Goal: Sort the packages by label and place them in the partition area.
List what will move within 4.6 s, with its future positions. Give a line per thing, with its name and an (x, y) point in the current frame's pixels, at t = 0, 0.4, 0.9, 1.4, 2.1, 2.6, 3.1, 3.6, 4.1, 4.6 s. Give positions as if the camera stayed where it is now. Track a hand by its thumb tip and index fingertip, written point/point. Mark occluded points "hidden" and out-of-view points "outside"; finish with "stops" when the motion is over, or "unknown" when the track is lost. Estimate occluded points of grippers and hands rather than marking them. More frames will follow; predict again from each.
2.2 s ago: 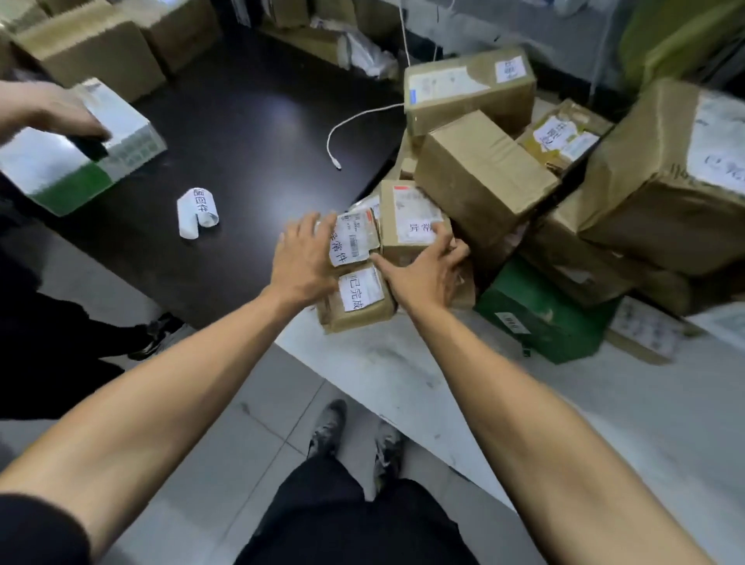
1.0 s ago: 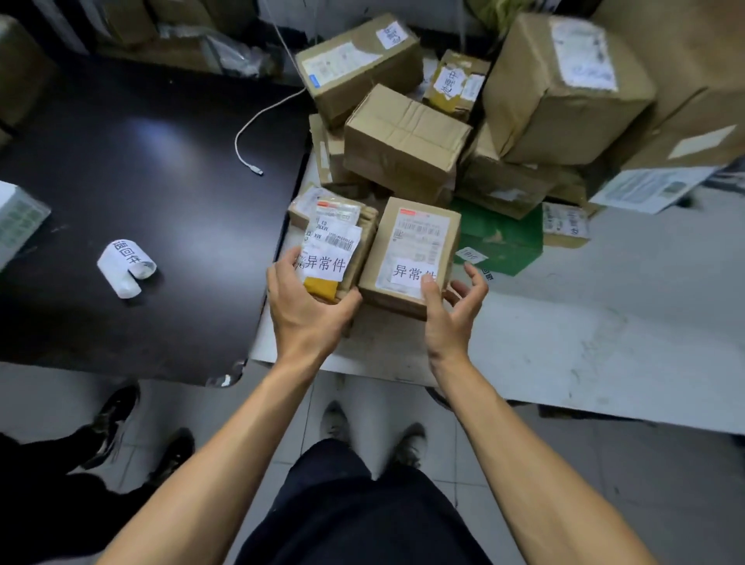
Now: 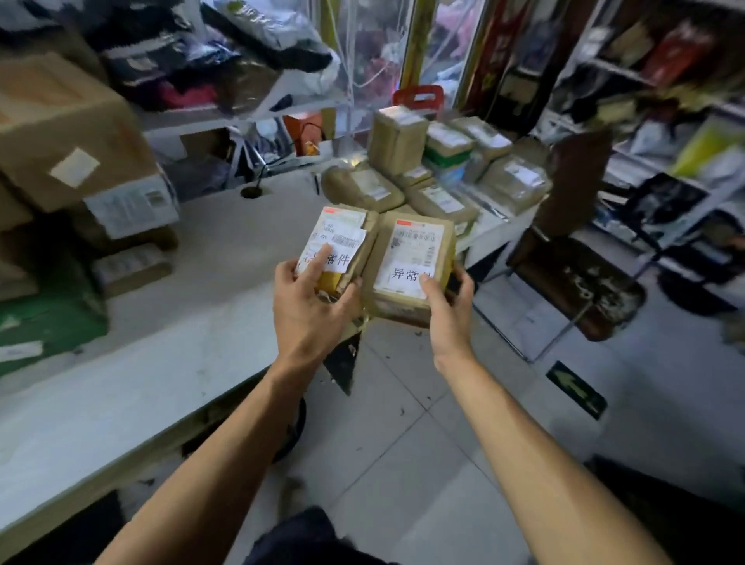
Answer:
small box with yellow tape, labeled 异常件: (338, 246) (457, 208) (527, 165) (557, 133) (531, 139) (531, 143) (532, 146) (527, 145) (521, 153) (528, 142)
brown box with large shipping label, labeled 异常件: (409, 266) (496, 242) (549, 206) (561, 164) (522, 158) (513, 160) (515, 158) stops
left hand: (355, 280)/(324, 244) (468, 239)/(445, 208) (538, 188)/(516, 165) (566, 154)/(544, 136) (546, 154)/(523, 145) (544, 161)/(523, 149) (542, 165)/(521, 152) (540, 180)/(528, 177) (532, 166)/(519, 164) (527, 161)/(518, 156)
right hand: (421, 277)/(448, 262) (514, 240)/(533, 232) (568, 197)/(583, 197) (589, 154)/(595, 151) (554, 137)/(542, 139) (553, 139)/(537, 146) (549, 141)/(546, 130) (521, 155)/(515, 146) (523, 157)/(520, 152) (533, 149)/(527, 146)

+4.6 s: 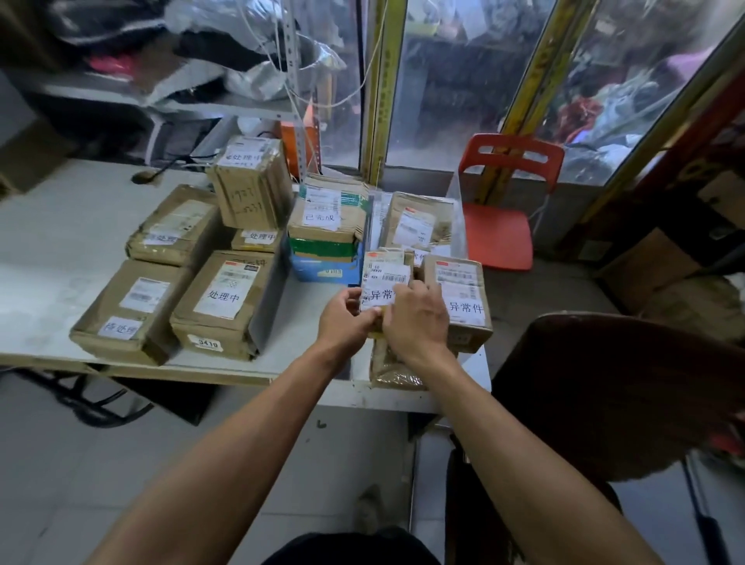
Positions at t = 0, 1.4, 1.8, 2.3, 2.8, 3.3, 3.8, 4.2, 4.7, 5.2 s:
small box with yellow tape, labeled 异常件: (385, 283) (374, 286) (382, 257) (415, 195) (443, 202) (437, 208) (437, 208) (437, 208) (440, 204) (440, 282)
brown box with large shipping label, labeled 异常件: (458, 299) (432, 295) (441, 298) (442, 305) (427, 308) (413, 301) (421, 312) (418, 295) (431, 287) (432, 286)
left hand: (377, 313)/(369, 297) (400, 309)/(364, 291) (401, 287)/(360, 261) (441, 216)/(392, 199) (468, 220)/(416, 212) (406, 254)/(392, 258) (397, 287)/(381, 292) (406, 319)/(389, 271) (416, 311)/(406, 271) (407, 308)/(399, 276)
right hand: (391, 300)/(396, 290) (428, 294)/(470, 276) (428, 292)/(469, 287) (449, 300)/(465, 298) (435, 295)/(459, 289) (419, 283)/(447, 285) (429, 295)/(443, 274) (416, 239)/(473, 199) (422, 210)/(444, 193) (472, 316)/(458, 268)

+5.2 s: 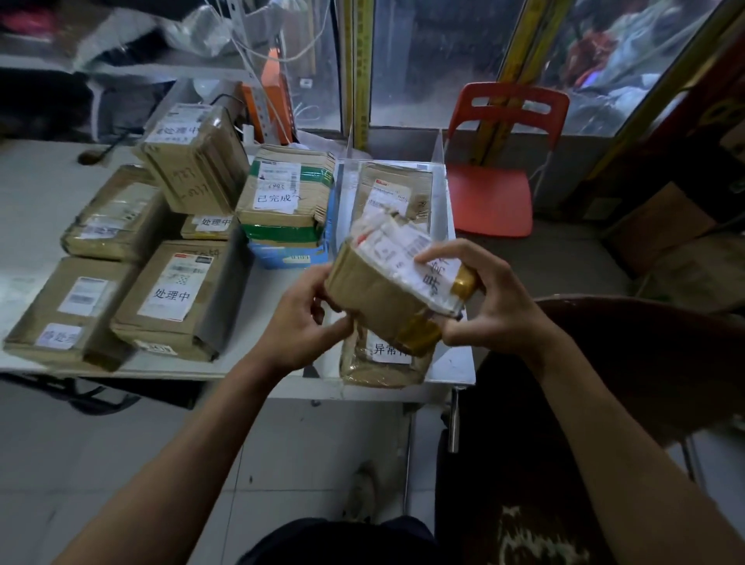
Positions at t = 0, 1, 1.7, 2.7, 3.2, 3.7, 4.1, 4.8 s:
small box with yellow tape, labeled 异常件: (398, 281) (395, 337) (387, 340) (412, 348) stops
left hand: (359, 314)/(354, 272) (376, 368)/(361, 338) (361, 369)/(347, 322) (258, 378)/(279, 354) outside outside outside outside
right hand: (434, 324)/(420, 262) (419, 378)/(405, 331) (389, 384)/(400, 320) (289, 369)/(287, 359) outside outside outside outside

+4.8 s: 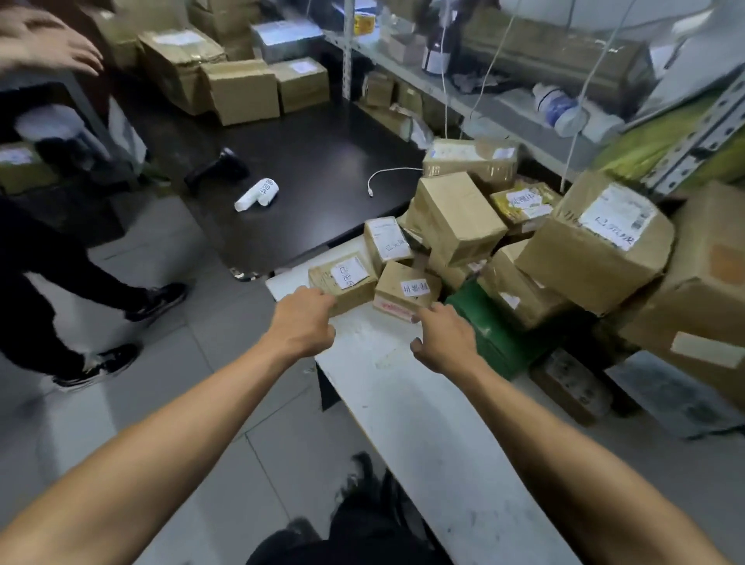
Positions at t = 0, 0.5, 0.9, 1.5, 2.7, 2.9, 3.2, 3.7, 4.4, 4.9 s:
small brown box labeled 已完成: (343, 281) (352, 277) (337, 304) (350, 380) hidden hidden hidden hidden hidden hidden
plain brown box with small 异常件 sticker: (406, 291) (394, 290) (372, 348) (376, 446) hidden hidden hidden hidden hidden hidden
left hand: (324, 323)/(331, 309) (347, 301)/(340, 251) (342, 326)/(321, 284) (336, 410)/(340, 349) unknown
right hand: (419, 339)/(416, 316) (395, 310)/(418, 266) (365, 326)/(395, 340) (389, 430)/(416, 439) unknown

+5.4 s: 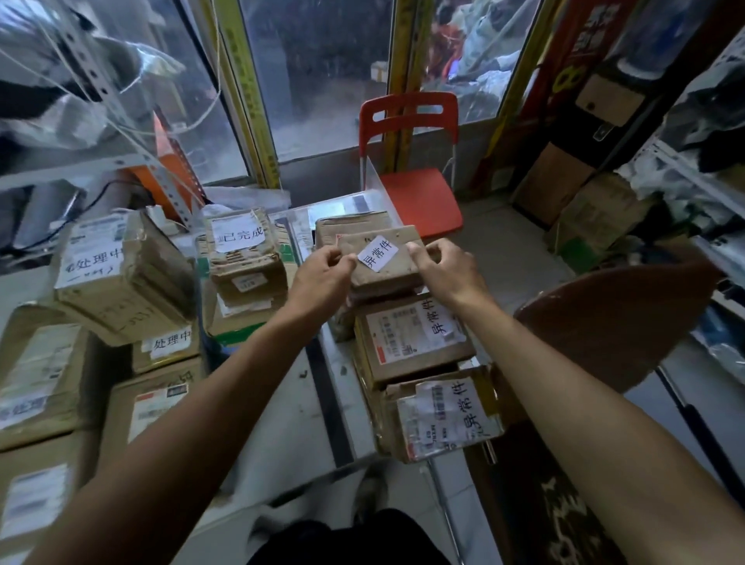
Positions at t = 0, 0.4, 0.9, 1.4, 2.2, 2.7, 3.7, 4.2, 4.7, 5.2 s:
left hand: (353, 251)/(359, 254) (346, 263)/(341, 257) (205, 300)/(217, 294) outside unknown
right hand: (412, 239)/(420, 254) (411, 243)/(415, 260) (303, 241)/(307, 227) outside outside outside outside outside outside outside

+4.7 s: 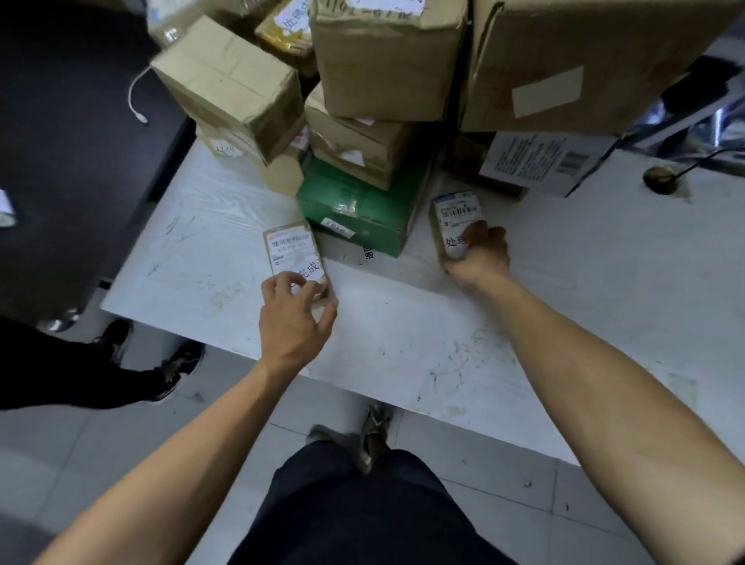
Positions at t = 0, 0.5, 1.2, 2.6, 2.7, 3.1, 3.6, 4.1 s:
slim box with barcode, labeled 已完成: (297, 261) (323, 269) (455, 309) outside outside outside outside outside
small flat box with blue-edged label, labeled 处理中: (459, 226) (445, 302) (545, 398) outside outside outside outside outside
left hand: (332, 303)/(320, 290) (362, 308)/(298, 265) (465, 379)/(444, 292) outside outside outside outside outside
right hand: (438, 256)/(471, 232) (415, 337)/(467, 307) (500, 425)/(535, 414) outside outside outside outside outside

